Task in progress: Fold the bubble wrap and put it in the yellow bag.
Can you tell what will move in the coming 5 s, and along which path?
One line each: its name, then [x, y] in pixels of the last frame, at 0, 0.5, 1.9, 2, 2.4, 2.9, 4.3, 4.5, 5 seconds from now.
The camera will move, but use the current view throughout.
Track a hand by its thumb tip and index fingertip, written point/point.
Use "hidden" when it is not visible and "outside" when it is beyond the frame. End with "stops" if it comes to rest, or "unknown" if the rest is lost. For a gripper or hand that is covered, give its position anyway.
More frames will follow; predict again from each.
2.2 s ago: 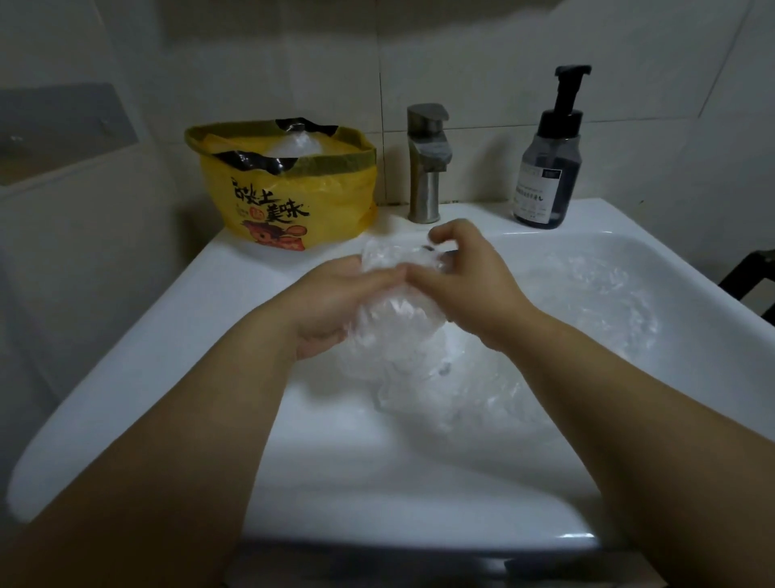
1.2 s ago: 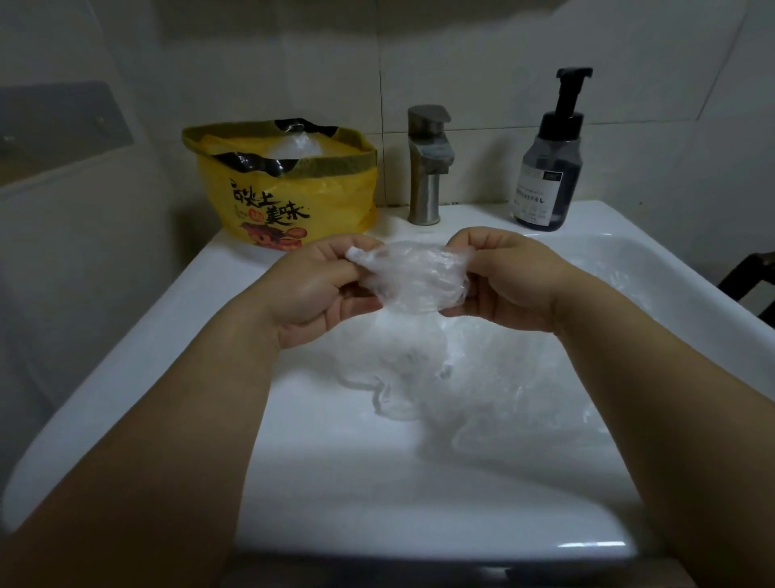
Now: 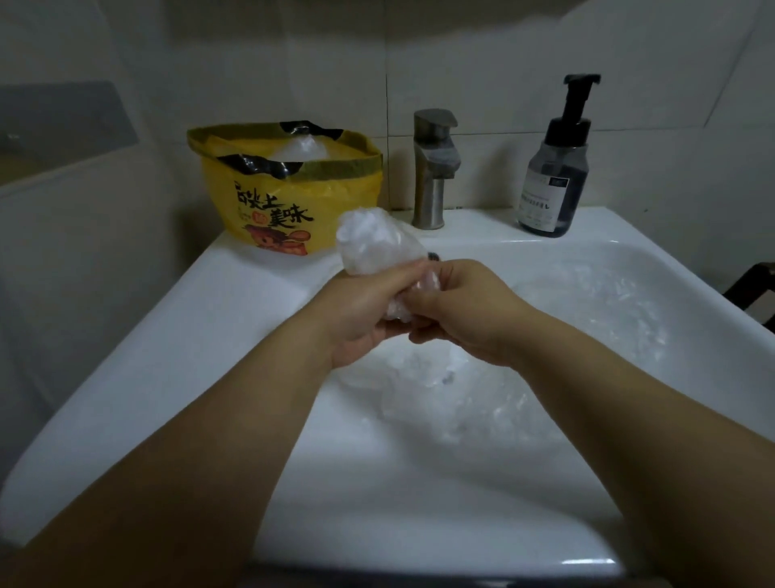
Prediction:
clear bubble wrap piece: [385, 257] [383, 244] [407, 255] [407, 253] [406, 267] [409, 276] [403, 254] [390, 245] [366, 246]
left hand: [430, 259]/[442, 271] [369, 209]/[384, 215] [396, 257]/[394, 250] [392, 246]/[378, 256] [388, 261]/[387, 264] [378, 267]/[399, 267] [383, 252]/[385, 238] [378, 223]/[363, 222] [361, 203]/[393, 216]
right hand: [391, 296]/[383, 297] [404, 260]/[396, 260] [427, 245]/[429, 250] [428, 239]/[430, 251] [431, 249]/[433, 243] [438, 261]/[418, 260] [428, 266]/[427, 248] [414, 270]/[406, 281] [390, 267]/[382, 284]

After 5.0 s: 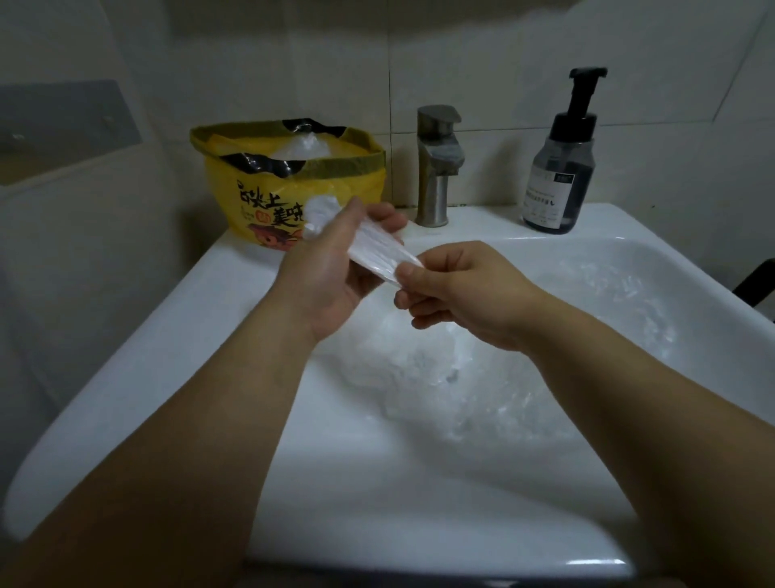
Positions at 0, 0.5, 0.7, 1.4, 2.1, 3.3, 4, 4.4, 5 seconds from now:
clear bubble wrap piece: [369, 244] [392, 243] [403, 255] [407, 269] [352, 231] [228, 111] [288, 166] [298, 153] [298, 153]
yellow printed bag: [292, 187] [292, 187] [292, 187] [292, 187] [292, 187] [292, 187] [309, 203] [290, 179] [296, 191]
left hand: [364, 200]/[396, 213] [375, 226]/[378, 233] [377, 254]/[382, 240] [383, 268]/[384, 259] [408, 225]/[450, 250] [151, 38]/[219, 95] [214, 118]/[224, 111] [195, 98]/[198, 86] [376, 283]/[380, 288]
right hand: [393, 264]/[385, 282] [428, 253]/[419, 261] [435, 256]/[428, 259] [435, 269]/[428, 264] [392, 266]/[384, 287] [265, 110]/[262, 126] [319, 147]/[320, 152] [335, 112]/[320, 109] [413, 290]/[412, 272]

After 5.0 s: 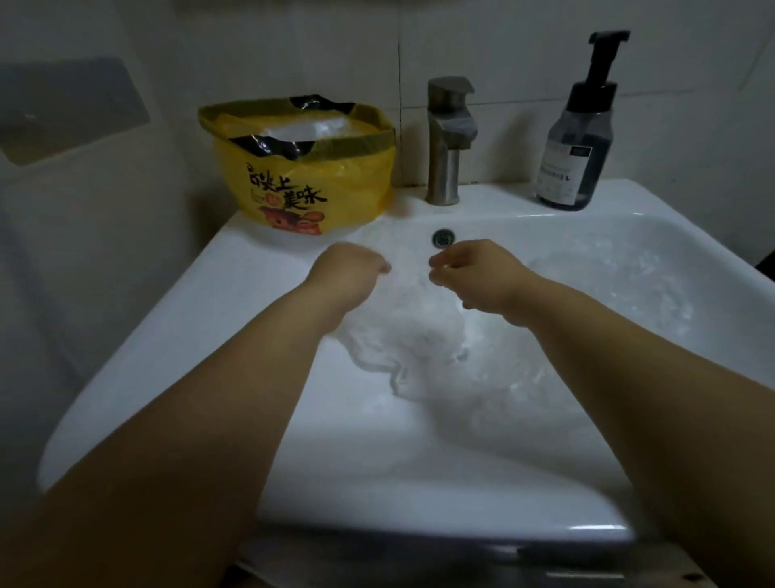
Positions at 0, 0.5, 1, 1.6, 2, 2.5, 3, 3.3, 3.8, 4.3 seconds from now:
clear bubble wrap piece: [406, 303] [431, 254] [431, 228] [449, 272] [433, 249] [437, 247] [425, 237] [457, 252] [426, 220] [452, 212]
left hand: [386, 261]/[390, 267] [411, 235]/[413, 232] [391, 227]/[392, 229] [447, 247]/[446, 239] [412, 213]/[425, 218] [414, 214]/[406, 224] [369, 172]/[394, 196] [419, 216]/[445, 270] [371, 183]/[399, 199] [417, 181]/[417, 204]
right hand: [423, 267]/[422, 249] [462, 228]/[454, 230] [496, 212]/[489, 203] [472, 212]/[457, 201] [452, 227]/[448, 229] [503, 192]/[478, 209] [476, 192]/[456, 213] [510, 172]/[489, 192] [481, 178]/[465, 206] [499, 179]/[494, 184]

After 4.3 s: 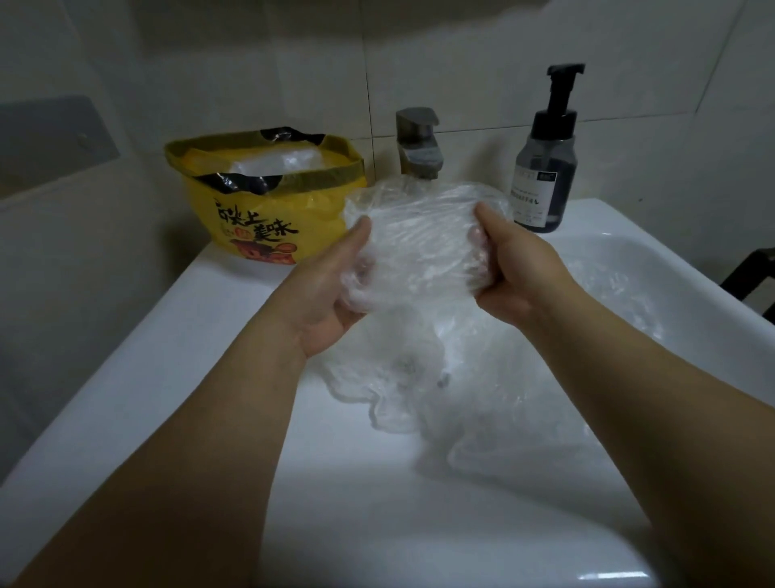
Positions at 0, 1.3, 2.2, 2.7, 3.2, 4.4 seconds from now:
clear bubble wrap piece: [420, 242] [398, 271] [402, 252] [382, 246] [380, 240] [375, 286]
left hand: [382, 215]/[387, 234] [357, 277]/[348, 261] [361, 268]/[362, 260] [354, 222]/[359, 240] [352, 234]/[348, 234] [349, 246]/[362, 254]
right hand: [465, 208]/[460, 214] [453, 273]/[455, 253] [457, 251]/[457, 230] [430, 267]/[424, 270] [428, 279]/[423, 287] [403, 316]/[376, 223]

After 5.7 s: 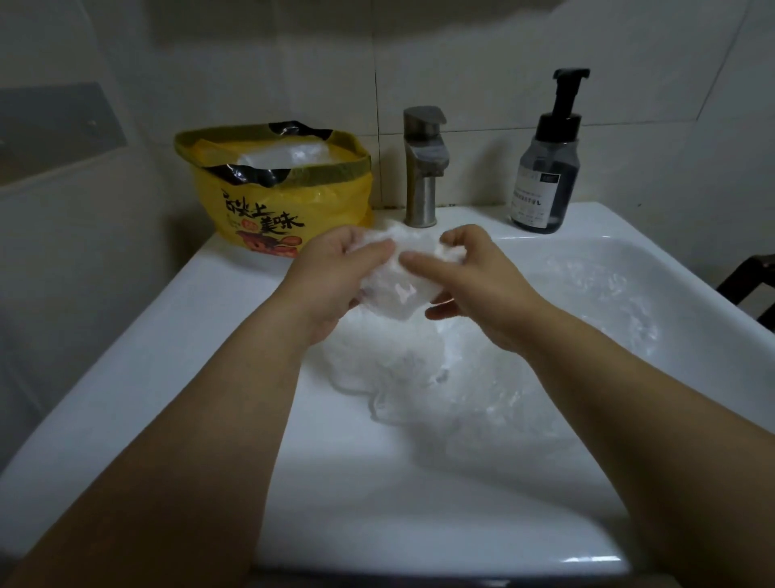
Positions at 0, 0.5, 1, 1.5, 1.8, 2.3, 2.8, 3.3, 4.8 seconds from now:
clear bubble wrap piece: [402, 272] [416, 247] [425, 268] [414, 268] [411, 226] [386, 244] [402, 233] [409, 239] [416, 253]
left hand: [393, 245]/[392, 244] [386, 247]/[398, 244] [386, 272]/[405, 258] [396, 273]/[393, 253] [405, 202]/[402, 215] [373, 201]/[416, 222] [367, 210]/[345, 185] [380, 238]/[394, 234] [394, 256]/[409, 243]
right hand: [395, 258]/[420, 245] [425, 248]/[410, 239] [447, 258]/[447, 248] [428, 280]/[422, 244] [415, 252]/[412, 264] [396, 267]/[394, 277] [431, 236]/[449, 210] [440, 237]/[426, 232] [444, 251]/[435, 254]

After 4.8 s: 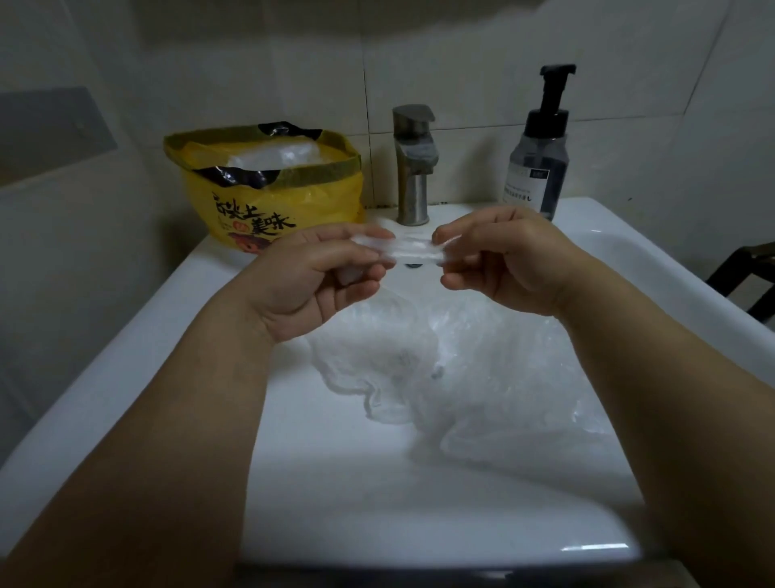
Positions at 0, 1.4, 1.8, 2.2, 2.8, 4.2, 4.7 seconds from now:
clear bubble wrap piece: [406, 251] [351, 258] [297, 237] [228, 163] hidden [266, 135] [266, 135]
left hand: [384, 254]/[397, 240] [347, 205]/[383, 233] [255, 181]/[310, 215] [194, 97]/[273, 152] [204, 135]/[213, 142] [278, 208]/[238, 174] [365, 299]/[350, 286]
right hand: [433, 248]/[424, 251] [370, 281]/[369, 298] [326, 252]/[323, 274] [246, 181]/[233, 185] [275, 165]/[278, 171] [329, 154]/[337, 147] [402, 369]/[407, 365]

